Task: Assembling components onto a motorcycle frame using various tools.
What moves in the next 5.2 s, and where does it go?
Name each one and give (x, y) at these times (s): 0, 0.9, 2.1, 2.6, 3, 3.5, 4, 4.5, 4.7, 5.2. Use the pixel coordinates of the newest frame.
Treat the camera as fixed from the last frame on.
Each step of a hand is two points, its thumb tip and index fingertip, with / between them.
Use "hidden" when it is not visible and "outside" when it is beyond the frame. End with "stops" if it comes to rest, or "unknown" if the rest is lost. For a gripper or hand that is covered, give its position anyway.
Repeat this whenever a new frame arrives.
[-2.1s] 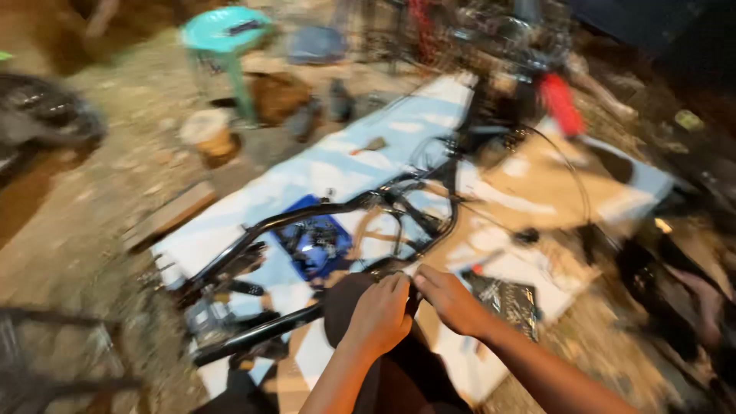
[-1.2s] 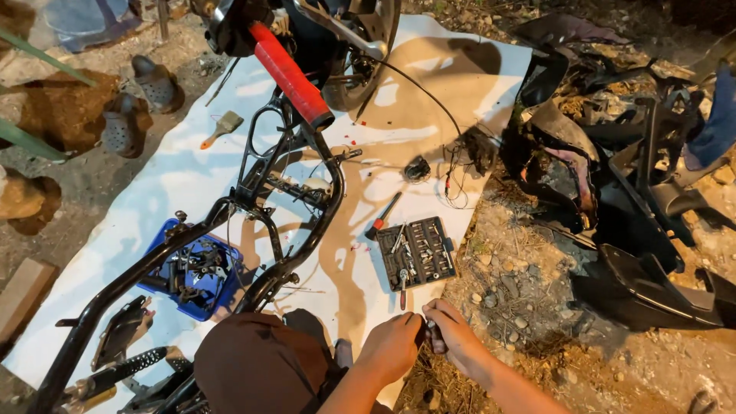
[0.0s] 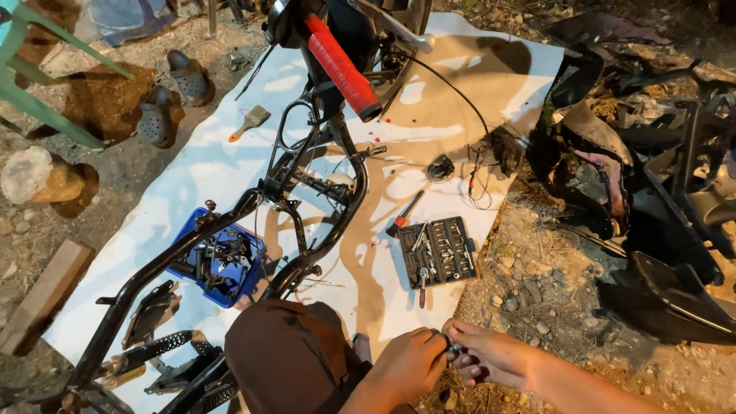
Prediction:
sliding T-handle wrench: (452, 346) (476, 317) (451, 366) (441, 352) (434, 339) (423, 323) (448, 393) outside (452, 380) (402, 340)
left hand: (445, 362)/(437, 355) (478, 333)/(471, 323) (457, 376)/(449, 373) unknown
right hand: (449, 331)/(450, 344) (473, 299)/(477, 315) (456, 355)/(453, 364) unknown

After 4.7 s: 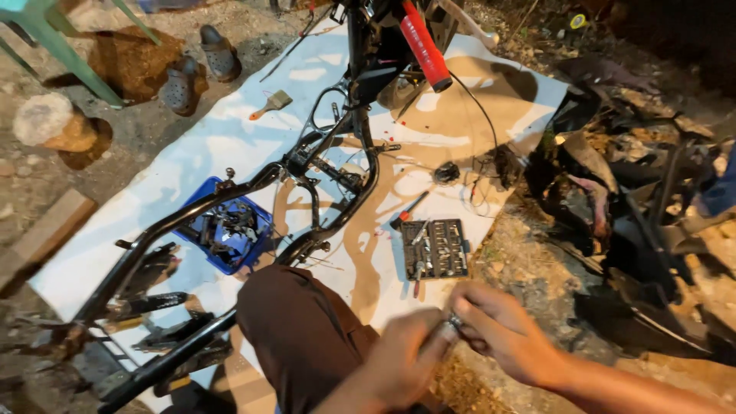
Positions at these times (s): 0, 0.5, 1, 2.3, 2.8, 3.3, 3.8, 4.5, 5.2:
sliding T-handle wrench: (453, 324) (412, 288) (385, 293) (370, 295) (374, 277) (362, 288) (358, 286) (349, 294) (340, 313)
small black metal part: hidden (389, 306) (362, 311) hidden (320, 342) (325, 342) (325, 325) (318, 328) hidden
left hand: (448, 340)/(431, 347) (402, 298)/(402, 305) (378, 309)/(370, 303) (367, 319)/(350, 312) (349, 322)/(334, 311) (361, 318)/(339, 299) (341, 314)/(330, 300) (336, 316)/(326, 305) (327, 336)/(318, 331)
right hand: (461, 309)/(452, 313) (429, 291)/(422, 271) (400, 291)/(393, 280) (388, 276)/(376, 279) (378, 261)/(368, 275) (378, 266)/(368, 270) (380, 274)/(367, 271) (363, 293)/(360, 285) (351, 309)/(350, 300)

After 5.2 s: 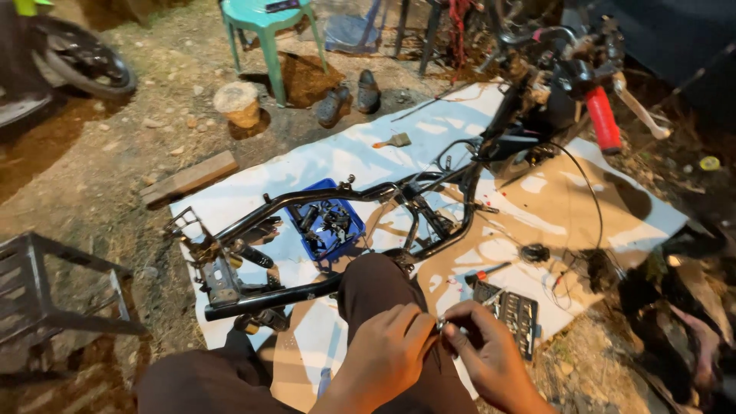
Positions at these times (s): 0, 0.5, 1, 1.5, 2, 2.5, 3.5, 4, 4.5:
sliding T-handle wrench: (440, 325) (354, 361) (326, 386) (351, 393) (348, 386) (358, 384) hidden hidden hidden
left hand: (430, 337)/(425, 329) (347, 378)/(335, 371) (320, 410)/(304, 399) outside/(317, 407) (325, 399)/(306, 400) (351, 404)/(338, 389) unknown
right hand: (446, 329)/(446, 323) (363, 355)/(364, 351) (333, 377)/(328, 372) (355, 376)/(339, 361) (366, 393)/(361, 382) (359, 391)/(339, 372) unknown

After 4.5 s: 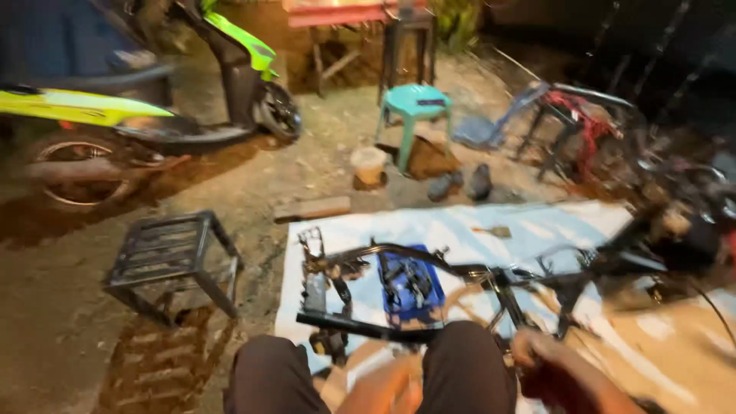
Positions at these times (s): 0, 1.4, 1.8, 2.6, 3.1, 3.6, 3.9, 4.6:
ratchet wrench with extension: hidden outside outside (573, 412) (625, 325) (459, 244) (410, 257) (401, 268)
small black metal part: hidden (517, 379) (493, 377) (497, 381) (473, 317) (379, 290) (347, 298) (346, 311)
left hand: (406, 409)/(407, 411) (530, 385)/(527, 389) (511, 387)/(501, 391) (516, 392)/(510, 394) (491, 328)/(494, 319) (399, 297)/(400, 287) (367, 300)/(366, 292) (366, 308)/(363, 299)
right hand: (535, 378)/(528, 389) outside outside outside (569, 370)/(567, 361) (459, 300)/(450, 276) (416, 292)/(408, 282) (406, 296)/(405, 295)

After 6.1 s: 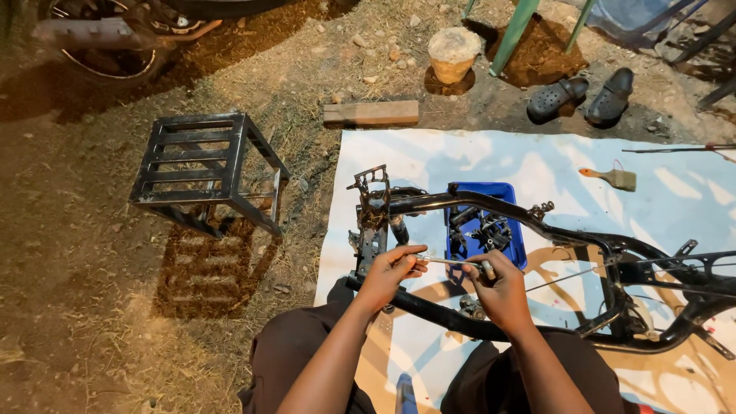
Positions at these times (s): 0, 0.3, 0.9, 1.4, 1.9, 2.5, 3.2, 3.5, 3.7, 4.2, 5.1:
ratchet wrench with extension: (485, 269) (483, 273) (481, 276) (473, 278) (463, 273) (472, 264) (469, 265) (470, 266) (468, 266) (470, 269) (427, 191)
small black metal part: (397, 262) (396, 260) (396, 264) (399, 267) (412, 270) (401, 260) (401, 263) (404, 265) (404, 267) (409, 268) hidden
left hand: (413, 255)/(424, 249) (412, 255)/(419, 250) (415, 260)/(422, 257) (415, 261)/(422, 261) (427, 269)/(428, 269) (417, 258)/(416, 259) (419, 260)/(416, 262) (420, 260)/(414, 262) (420, 262)/(415, 262) (422, 263)/(418, 262) (403, 213)/(402, 202)
right hand: (462, 267)/(467, 264) (462, 268)/(468, 265) (461, 271)/(465, 271) (461, 278)/(463, 272) (452, 274)/(452, 269) (479, 254)/(468, 262) (476, 256)/(473, 267) (478, 256)/(477, 270) (476, 258)/(475, 270) (476, 256)/(470, 267) (416, 192)/(428, 183)

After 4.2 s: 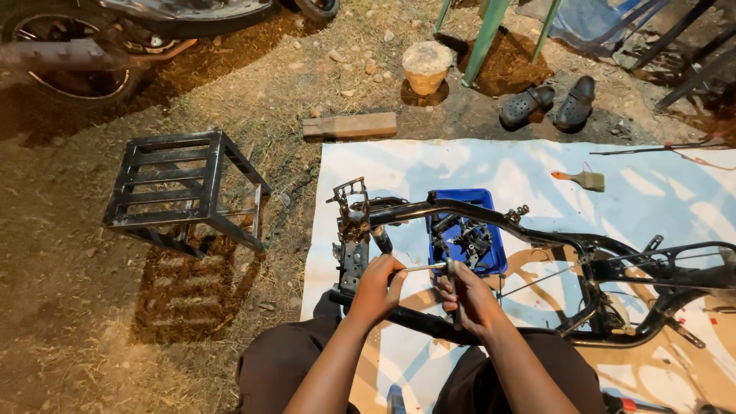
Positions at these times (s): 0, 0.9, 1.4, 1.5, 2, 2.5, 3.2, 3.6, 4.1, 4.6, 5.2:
ratchet wrench with extension: (451, 275) (404, 201) (381, 199) (381, 199) (379, 201) (381, 206) (386, 204) (393, 190) (387, 205) (388, 200) (397, 196)
left hand: (404, 272)/(400, 271) (383, 223)/(382, 212) (374, 213)/(375, 201) (375, 212)/(376, 200) (374, 214)/(381, 201) (377, 208)/(377, 201) (384, 213)/(381, 201) (380, 193)/(388, 190) (381, 218)/(385, 205) (381, 217)/(386, 208) (391, 214)/(391, 205)
right hand: (456, 262)/(451, 273) (393, 202)/(405, 193) (371, 204)/(382, 194) (370, 202)/(383, 195) (377, 206)/(389, 197) (375, 210)/(386, 195) (385, 209)/(407, 212) (390, 203)/(413, 205) (384, 212)/(404, 224) (389, 207)/(407, 219) (401, 207)/(417, 204)

